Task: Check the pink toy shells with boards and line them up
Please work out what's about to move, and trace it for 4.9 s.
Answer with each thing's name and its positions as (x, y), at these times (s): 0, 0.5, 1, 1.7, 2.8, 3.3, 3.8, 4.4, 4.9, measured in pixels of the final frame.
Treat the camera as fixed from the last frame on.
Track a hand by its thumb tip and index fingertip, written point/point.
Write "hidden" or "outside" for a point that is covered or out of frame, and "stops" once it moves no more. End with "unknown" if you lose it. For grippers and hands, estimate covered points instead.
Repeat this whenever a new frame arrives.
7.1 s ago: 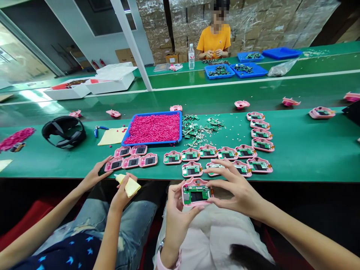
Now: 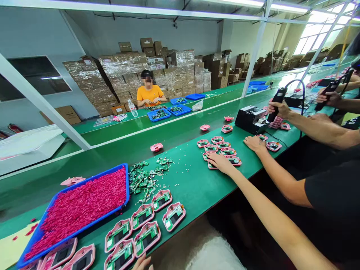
pink toy shell: (120, 257) (120, 257) (128, 253) (138, 248) (178, 218) stops
pink toy shell: (80, 259) (80, 259) (80, 259) (80, 259) outside outside outside (127, 268) (127, 268)
pink toy shell with board: (118, 234) (118, 234) (118, 234) (128, 230) (167, 204) stops
pink toy shell with board: (142, 216) (142, 216) (142, 216) (150, 215) (185, 196) stops
pink toy shell with board: (161, 200) (161, 200) (173, 194) (199, 178) (199, 184) stops
pink toy shell with board: (147, 238) (147, 238) (147, 238) (160, 234) (190, 209) (189, 217) stops
pink toy shell with board: (174, 216) (173, 218) (181, 214) (206, 192) (212, 195) stops
green circuit board: (120, 256) (120, 256) (128, 252) (138, 247) (178, 217) stops
right hand: (208, 159)/(208, 154) (173, 212)/(165, 205) (176, 215)/(169, 207) (203, 191)/(197, 186) (188, 212)/(181, 208) (114, 236)/(115, 229) (121, 264)/(121, 260) outside outside

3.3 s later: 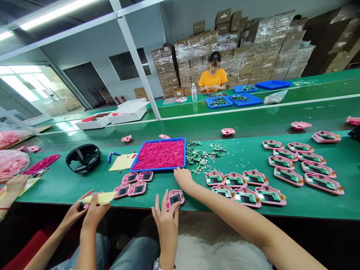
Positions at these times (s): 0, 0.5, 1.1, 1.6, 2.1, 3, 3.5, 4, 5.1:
pink toy shell: (175, 199) (182, 202) (187, 200) (187, 200) (189, 201) (198, 223) (201, 223) (187, 225) (191, 220)
green circuit board: hidden hidden hidden hidden hidden hidden hidden (203, 165) (200, 221)
right hand: (173, 178)/(173, 174) (177, 196)/(177, 194) (195, 224)/(192, 223) (200, 228)/(193, 222) (204, 211)/(200, 210) (200, 217)/(191, 217) (194, 213)/(192, 213) (200, 163)/(207, 161) (211, 225)/(203, 214)

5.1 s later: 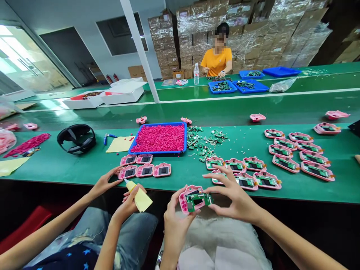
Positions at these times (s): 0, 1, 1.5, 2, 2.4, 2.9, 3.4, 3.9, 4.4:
pink toy shell: (191, 200) (199, 204) (200, 204) (195, 169) stops
pink toy shell: (162, 170) (162, 170) (162, 170) (162, 170) (167, 168) (165, 170) (171, 177) (187, 186) (197, 188)
green circuit board: (199, 200) (199, 203) (199, 204) (195, 169) stops
left hand: (152, 191)/(152, 190) (135, 181)/(134, 172) (195, 200)/(192, 191) (193, 167)/(191, 166) (173, 169)/(168, 162) (166, 176)/(157, 163) (167, 183)/(164, 172) (182, 193)/(179, 181) (190, 196)/(189, 182)
right hand: (211, 204)/(204, 194) (208, 207)/(203, 189) (207, 202)/(202, 191) (219, 201)/(213, 195) (212, 163)/(208, 160) (207, 148)/(208, 148) (207, 144)/(206, 145) (208, 151)/(204, 152) (213, 140)/(208, 138)

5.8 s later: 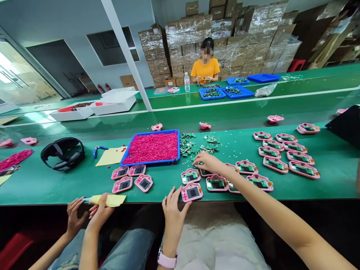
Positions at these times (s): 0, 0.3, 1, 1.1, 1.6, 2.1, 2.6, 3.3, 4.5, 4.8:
pink toy shell: (192, 193) (193, 195) (193, 195) (193, 195) (193, 195) (195, 199) (197, 197) (198, 208) (198, 210) (189, 208)
left hand: (186, 200)/(182, 188) (187, 201)/(182, 187) (182, 201)/(179, 189) (174, 201)/(175, 191) (189, 216)/(195, 215) (201, 214)/(189, 198) (200, 208)/(187, 191) (205, 219)/(190, 200) (197, 217)/(187, 203) (188, 217)/(176, 205)
right hand: (196, 166)/(193, 167) (182, 167)/(178, 166) (173, 174)/(174, 175) (173, 182)/(173, 182) (193, 221)/(191, 218) (205, 216)/(200, 213) (209, 215)/(204, 209) (196, 204)/(188, 202) (187, 200)/(186, 202) (200, 153)/(192, 154)

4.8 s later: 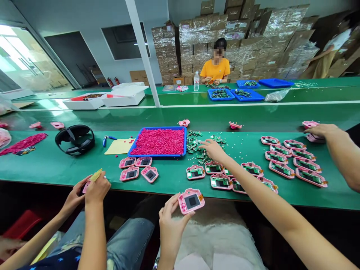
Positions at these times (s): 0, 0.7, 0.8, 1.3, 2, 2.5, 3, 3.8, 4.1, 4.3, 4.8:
pink toy shell: (191, 201) (186, 206) (186, 205) (191, 203) (190, 205) (191, 202) (201, 204) (208, 213) (202, 210) (203, 209) (193, 189)
green circuit board: hidden hidden hidden hidden hidden (206, 154) (202, 203) (207, 213) (203, 209) (204, 207) (194, 189)
left hand: (191, 209)/(180, 196) (186, 212)/(176, 201) (186, 211)/(176, 201) (190, 210)/(181, 198) (190, 214)/(179, 200) (190, 213)/(179, 197) (200, 217)/(187, 197) (208, 223)/(198, 204) (202, 203)/(197, 202) (203, 203)/(197, 200) (192, 185)/(191, 186)
right hand: (205, 151)/(198, 151) (206, 152)/(204, 150) (205, 153)/(204, 151) (196, 153)/(195, 154) (205, 152)/(202, 149) (208, 161)/(208, 158) (214, 206)/(213, 199) (218, 218)/(216, 209) (215, 210)/(210, 200) (214, 205)/(212, 198) (217, 196)/(213, 190)

